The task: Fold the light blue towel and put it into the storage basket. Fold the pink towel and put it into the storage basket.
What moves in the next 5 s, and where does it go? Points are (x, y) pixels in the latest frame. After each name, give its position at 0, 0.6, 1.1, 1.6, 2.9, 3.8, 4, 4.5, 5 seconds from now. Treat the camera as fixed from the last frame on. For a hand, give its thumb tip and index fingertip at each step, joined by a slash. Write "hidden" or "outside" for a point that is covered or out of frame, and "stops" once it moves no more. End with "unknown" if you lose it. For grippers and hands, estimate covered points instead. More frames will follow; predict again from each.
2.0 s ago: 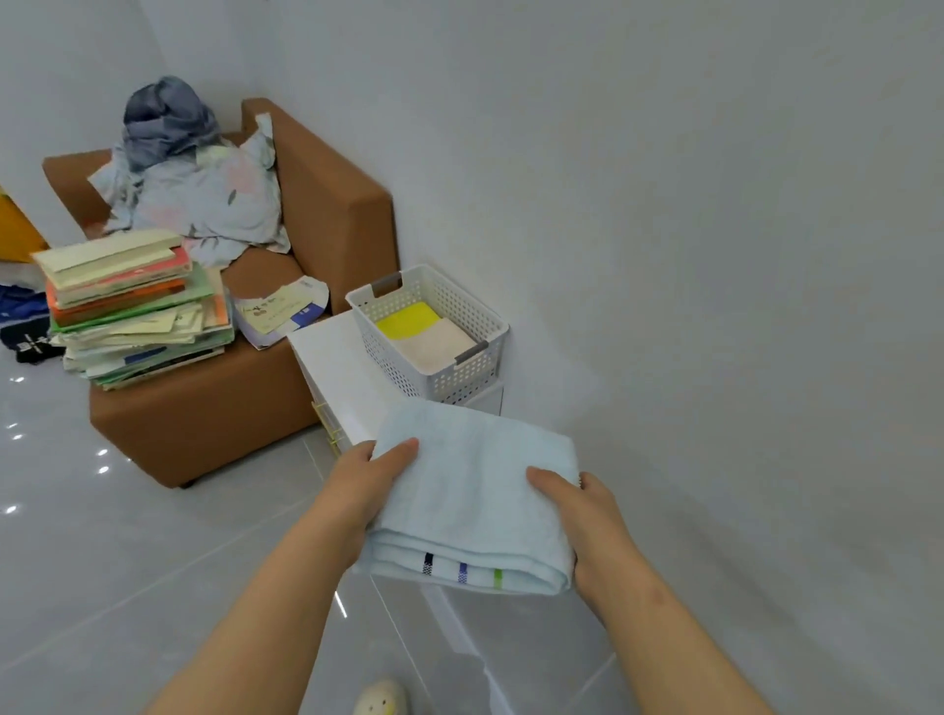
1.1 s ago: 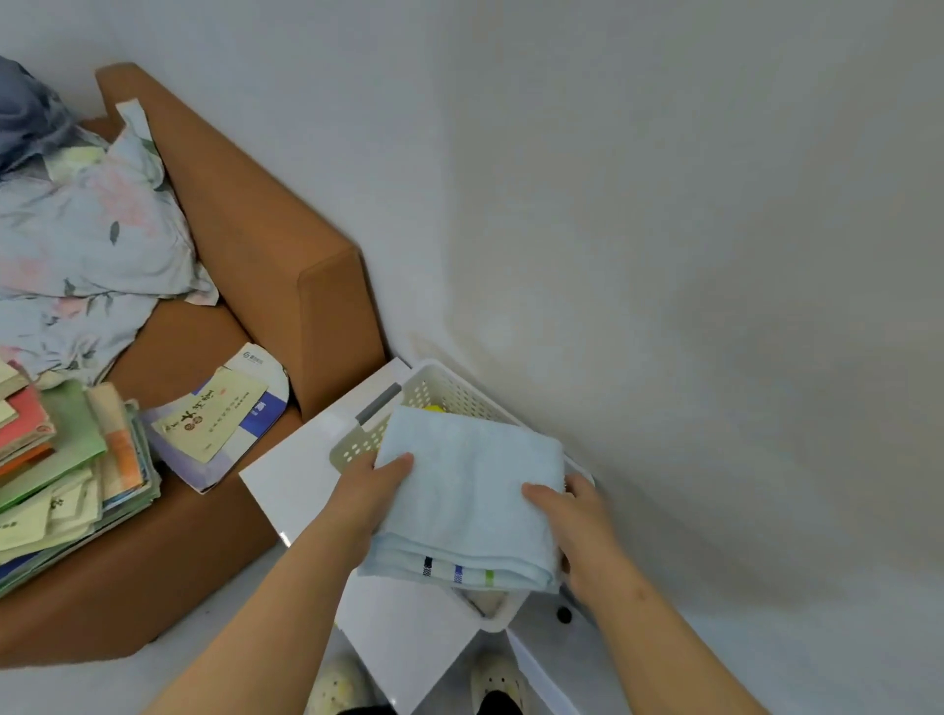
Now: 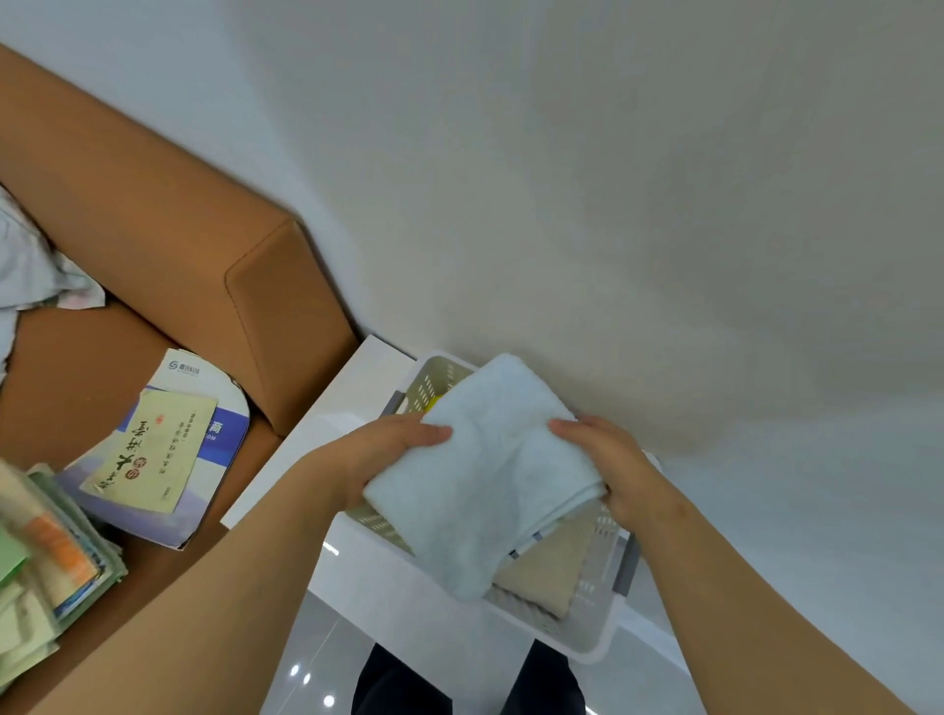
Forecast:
light blue towel: (484, 472) (477, 472) (464, 465) (446, 452) (457, 457) (463, 492) (463, 492) (463, 492) hidden
left hand: (454, 431)/(461, 441) (432, 453)/(427, 440) (425, 467)/(430, 420) (492, 486)/(470, 434) (428, 524)/(450, 447) (709, 692)/(682, 627) outside outside unknown
right hand: (546, 423)/(549, 417) (514, 471)/(514, 452) (484, 480)/(493, 456) (494, 447)/(501, 434) (448, 539)/(482, 463) outside/(772, 644) outside outside unknown

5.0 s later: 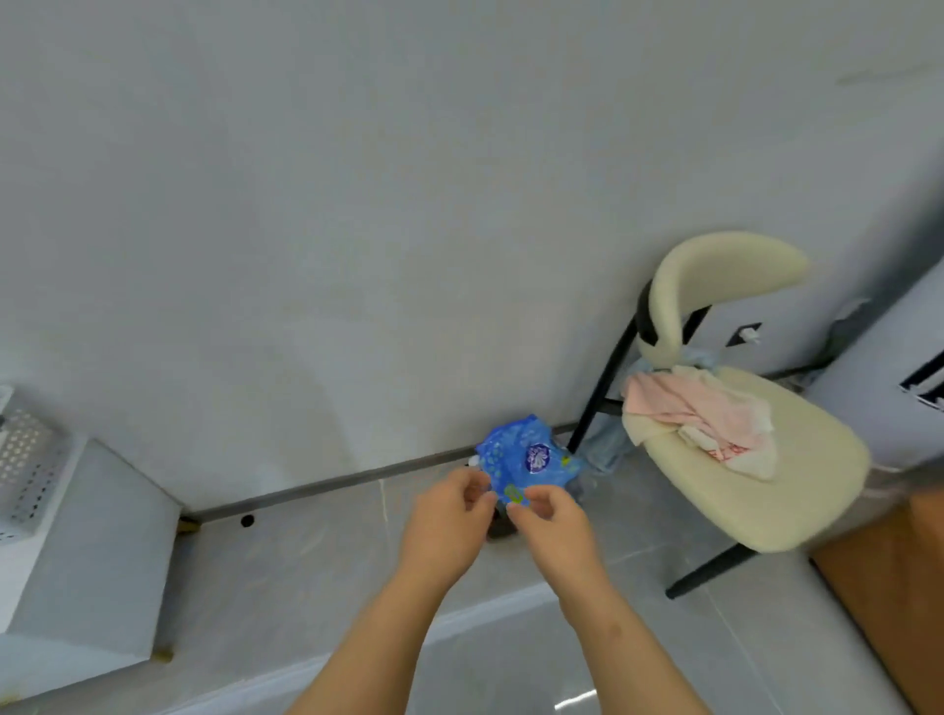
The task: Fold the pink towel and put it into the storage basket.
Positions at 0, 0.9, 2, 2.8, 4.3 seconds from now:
pink towel: (696, 405) (696, 405) (675, 425) (764, 438) (771, 448)
left hand: (487, 486)/(489, 476) (770, 364)/(764, 365) (741, 434)/(732, 438) (843, 449)/(838, 443) (824, 451)/(828, 450)
right hand: (503, 505)/(512, 494) (790, 392)/(785, 393) (754, 436)/(738, 430) (827, 434)/(808, 427) (815, 422)/(816, 424)

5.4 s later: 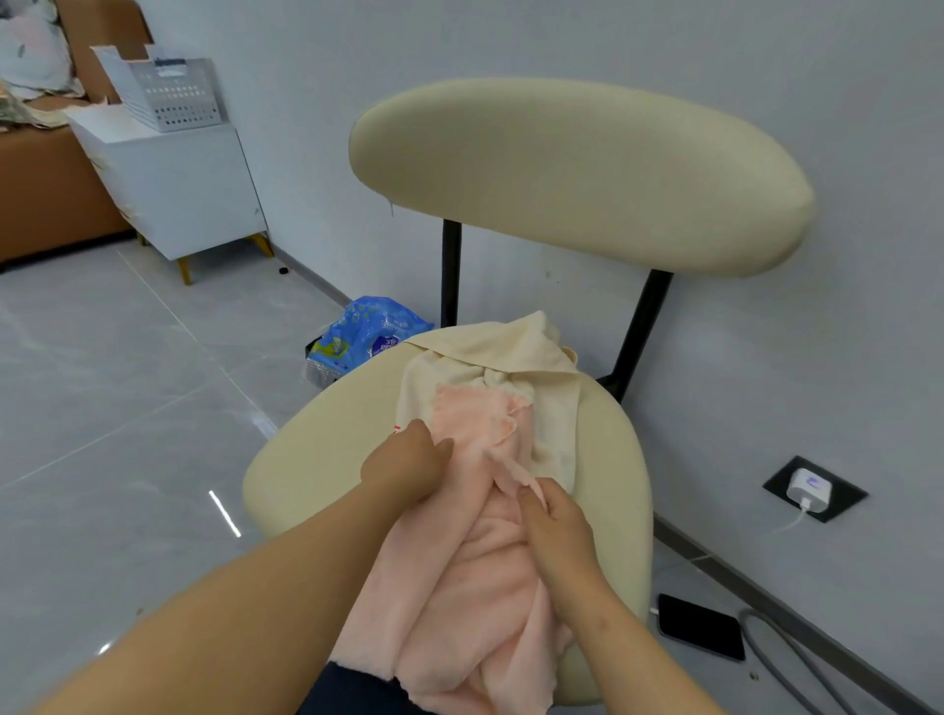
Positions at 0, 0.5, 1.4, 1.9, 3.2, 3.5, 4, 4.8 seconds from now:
pink towel: (465, 545) (471, 542) (487, 502) (496, 485) (487, 474) (459, 488) (465, 493) (471, 484)
left hand: (444, 434)/(421, 435) (432, 435)/(443, 399) (363, 387)/(383, 340) (395, 416)/(382, 381) (344, 497)/(365, 514) (283, 520)/(300, 538) (340, 554)/(374, 540) (325, 582)/(318, 550)
right hand: (522, 485)/(505, 497) (549, 458)/(535, 470) (602, 403)/(591, 390) (580, 444)/(597, 417) (533, 565)/(524, 576) (549, 593)/(519, 580) (560, 578)/(542, 579) (606, 583)/(595, 603)

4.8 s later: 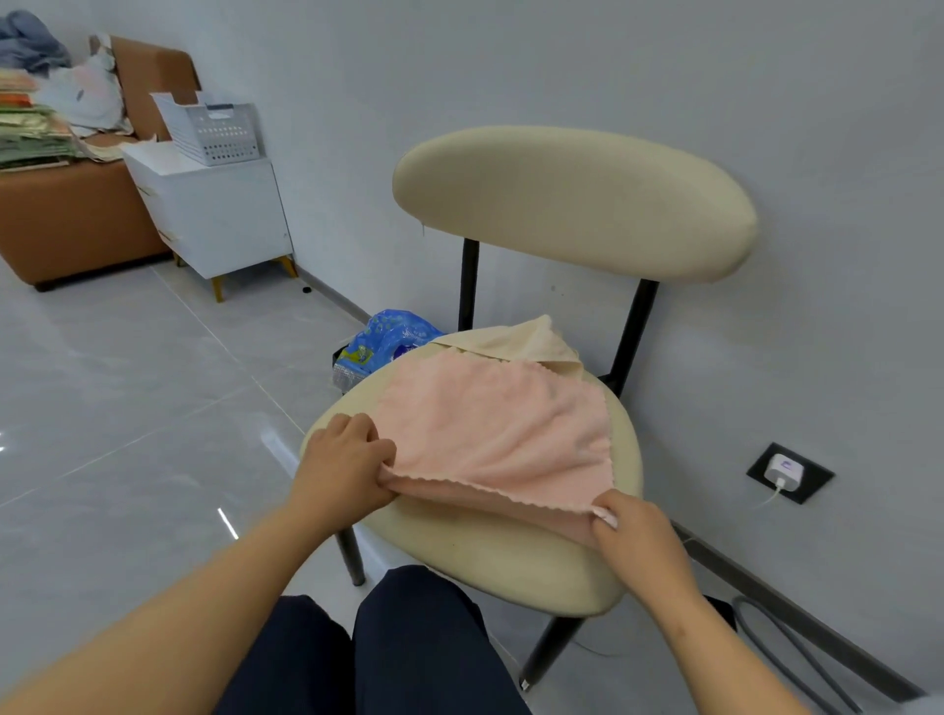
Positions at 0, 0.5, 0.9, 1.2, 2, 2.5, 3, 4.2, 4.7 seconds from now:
pink towel: (494, 439) (501, 438) (504, 448) (499, 486) (499, 466) (495, 473) (494, 466) (494, 469) (503, 420)
left hand: (378, 516)/(374, 488) (367, 433)/(368, 436) (377, 420)/(375, 426) (359, 432)/(361, 455) (381, 384)/(388, 391) (399, 408)/(386, 408) (397, 388)/(396, 389) (381, 388)/(385, 395) (373, 343)/(371, 345)
right hand: (602, 516)/(593, 531) (645, 486)/(632, 481) (666, 474)/(655, 476) (661, 490)/(650, 500) (630, 401)/(627, 428) (596, 439)/(600, 439) (591, 420)/(606, 424) (596, 404)/(593, 404) (636, 360)/(646, 356)

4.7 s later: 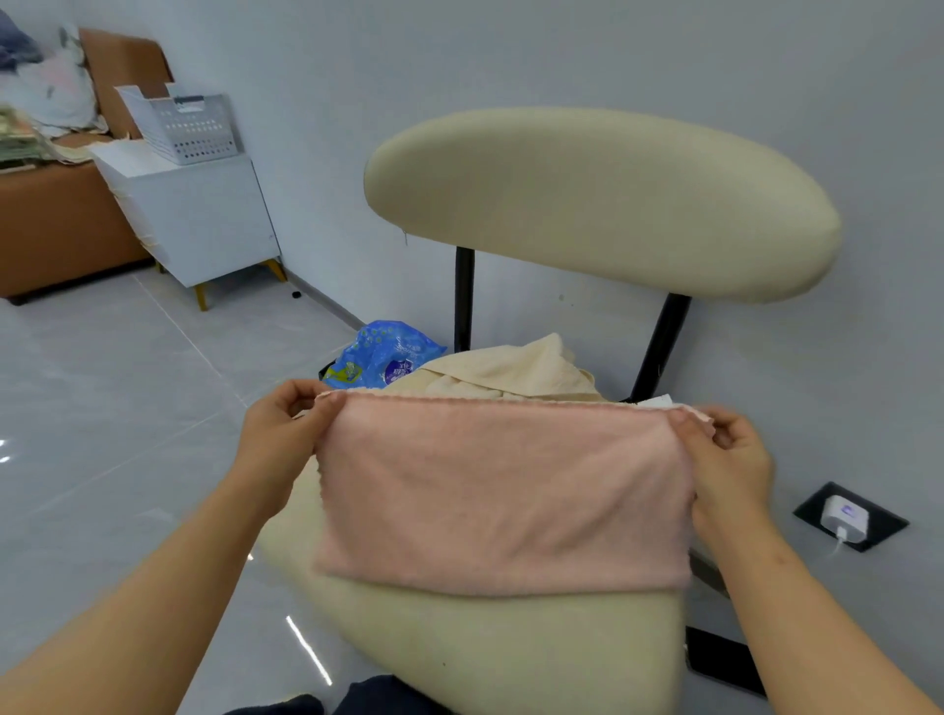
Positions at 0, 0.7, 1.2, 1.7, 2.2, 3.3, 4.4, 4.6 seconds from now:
pink towel: (504, 494) (505, 495) (504, 524) (521, 530) (510, 523) (513, 530) (509, 523) (512, 534)
left hand: (338, 393)/(333, 398) (337, 410)/(339, 405) (491, 502)/(475, 462) (538, 538)/(524, 481) (539, 553)/(526, 501) (513, 639)/(503, 536) (356, 504)/(358, 496) (353, 527)/(340, 524)
right hand: (675, 409)/(690, 405) (684, 421)/(683, 419) (630, 471)/(661, 465) (650, 533)/(655, 524) (672, 485)/(661, 496) (654, 548)/(662, 546) (666, 553)/(661, 536) (676, 566)/(677, 561)

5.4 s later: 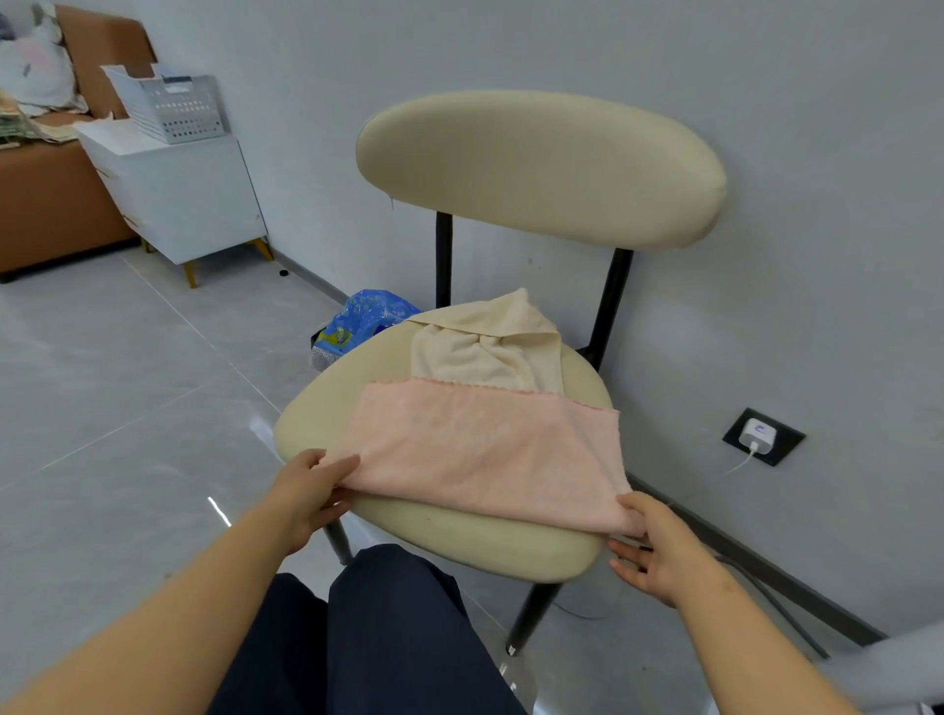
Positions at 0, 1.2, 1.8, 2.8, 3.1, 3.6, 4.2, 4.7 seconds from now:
pink towel: (484, 453) (433, 432) (413, 439) (503, 428) (499, 418) (480, 418) (451, 454) (453, 444)
left hand: (358, 458)/(345, 455) (354, 383)/(400, 408) (355, 418)/(374, 410) (445, 385)/(444, 358) (554, 492)/(528, 450) (493, 458)/(495, 455) (418, 492)/(445, 484) (416, 439)/(384, 405)
right hand: (613, 502)/(615, 504) (443, 363)/(432, 380) (486, 432)/(491, 437) (542, 439)/(540, 457) (581, 470)/(575, 465) (542, 487)/(523, 435) (515, 505)/(495, 483) (513, 453)/(505, 434)

